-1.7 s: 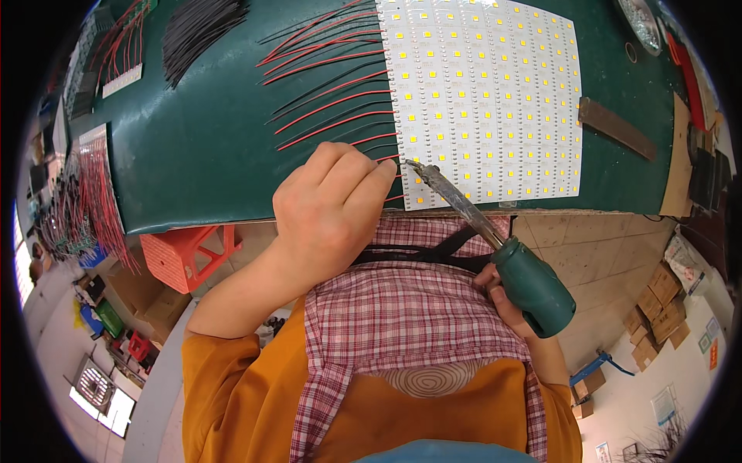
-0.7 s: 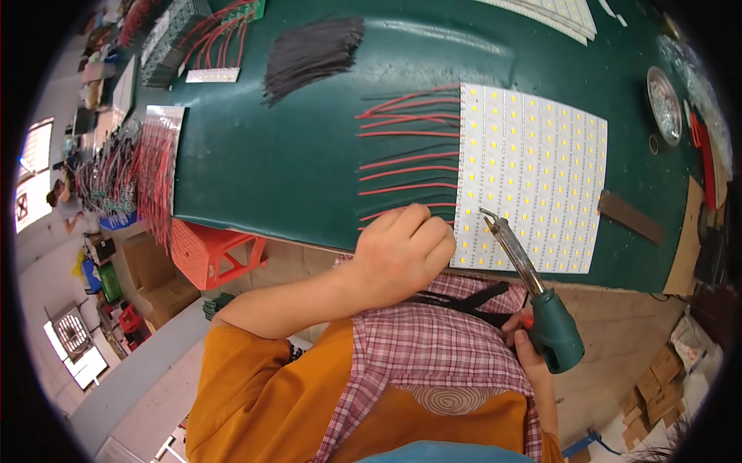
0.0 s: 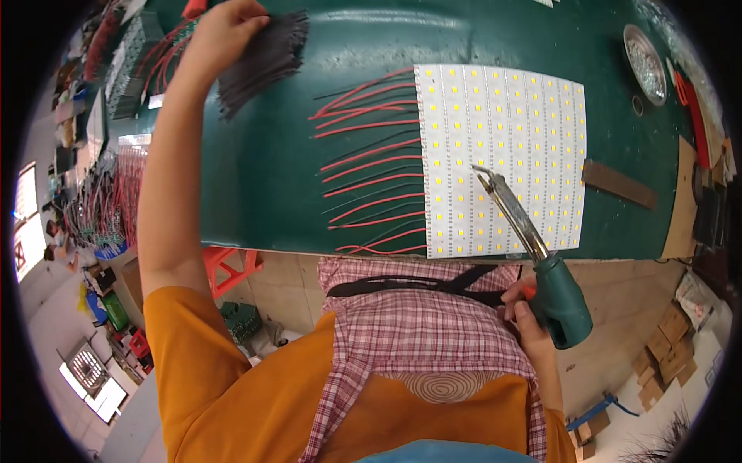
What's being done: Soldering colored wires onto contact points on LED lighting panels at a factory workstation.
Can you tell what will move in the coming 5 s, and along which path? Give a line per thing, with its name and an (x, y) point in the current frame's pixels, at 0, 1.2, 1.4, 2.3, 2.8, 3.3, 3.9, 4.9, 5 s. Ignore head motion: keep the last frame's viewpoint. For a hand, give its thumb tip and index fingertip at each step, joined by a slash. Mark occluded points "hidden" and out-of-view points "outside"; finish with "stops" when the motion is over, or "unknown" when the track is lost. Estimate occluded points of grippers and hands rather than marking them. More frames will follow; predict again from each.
green soldering gun: (548, 269) (524, 300) (523, 298) (528, 289) (531, 280) (524, 284) (523, 289) (521, 301) (529, 299)
left hand: (269, 19)/(267, 13) (401, 238)/(401, 233) (389, 235)/(389, 233) (262, 35)/(259, 34) (283, 11)/(277, 11) (277, 12)/(277, 7) (361, 177)/(364, 168) (403, 230)/(399, 227) (404, 231)/(400, 227)
right hand: (511, 301)/(516, 277) (497, 327)/(497, 313) (495, 327)/(496, 313) (502, 318)/(503, 297) (502, 315)/(504, 293) (499, 317)/(504, 281) (492, 319)/(492, 303) (495, 329)/(498, 313) (495, 329)/(500, 309)

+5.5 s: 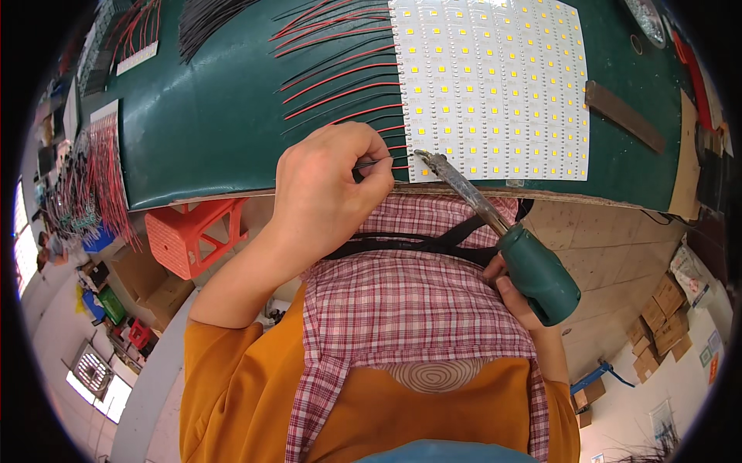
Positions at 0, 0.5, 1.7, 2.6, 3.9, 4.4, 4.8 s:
green soldering gun: (514, 241) (509, 242) (532, 241) (708, 141) (521, 244) (662, 213) hidden
thin black wire: (379, 161) hidden (384, 158) (386, 159) (396, 155) (381, 163) (395, 155)
right hand: (493, 276)/(495, 254) (489, 276)/(490, 255) (505, 278)/(507, 251) (678, 117)/(682, 108) (498, 276)/(498, 263) (619, 230)/(627, 207) (680, 127)/(684, 115)

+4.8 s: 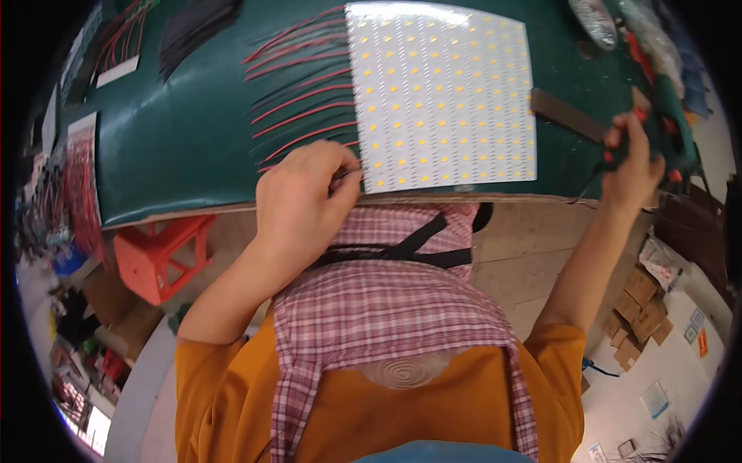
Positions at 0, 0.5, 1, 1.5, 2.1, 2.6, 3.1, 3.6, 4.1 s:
green soldering gun: (663, 122) (506, 223) (497, 235) (505, 216) (475, 254) (486, 255) (494, 225) (509, 190) (541, 162)
left hand: (347, 173)/(341, 168) (350, 181)/(342, 170) (320, 168)/(312, 160) (341, 197)/(337, 191) (345, 193)/(340, 190) (349, 194)/(344, 193) (343, 199)/(335, 197) (207, 8)/outside outside
right hand: (623, 113)/(628, 101) (474, 268)/(479, 231) (467, 283)/(469, 243) (491, 272)/(479, 237) (453, 286)/(457, 270) (464, 286)/(464, 271) (470, 264)/(469, 241) (484, 231)/(487, 203) (506, 204)/(511, 178)

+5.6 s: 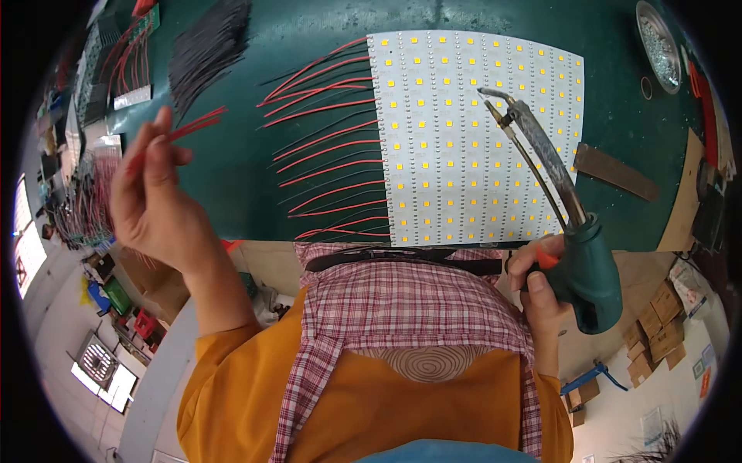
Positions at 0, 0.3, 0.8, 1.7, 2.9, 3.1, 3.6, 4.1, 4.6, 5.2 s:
green soldering gun: (582, 235) (578, 230) (573, 217) (559, 182) (530, 205) (540, 200) (524, 211) (514, 224) (530, 215) (506, 228)
small bunch of red wires: (180, 132) (204, 125) (201, 130) (380, 91) hidden hidden (411, 84) (343, 82) (276, 88) hidden
left hand: (149, 128)/(152, 107) (183, 136)/(179, 113) (170, 140)/(167, 118) (350, 101)/(367, 77) (385, 93)/(397, 66) (383, 93)/(395, 67) (384, 107)/(397, 75) (387, 103)/(407, 82) (381, 96)/(400, 77) (375, 116)/(399, 97)
right hand: (525, 276)/(539, 236) (521, 277)/(536, 232) (521, 265)/(536, 225) (506, 240)/(520, 196) (481, 264)/(489, 232) (489, 256)/(491, 231) (488, 255)/(492, 228) (475, 273)/(484, 242) (482, 266)/(486, 241) (475, 269)/(477, 255)

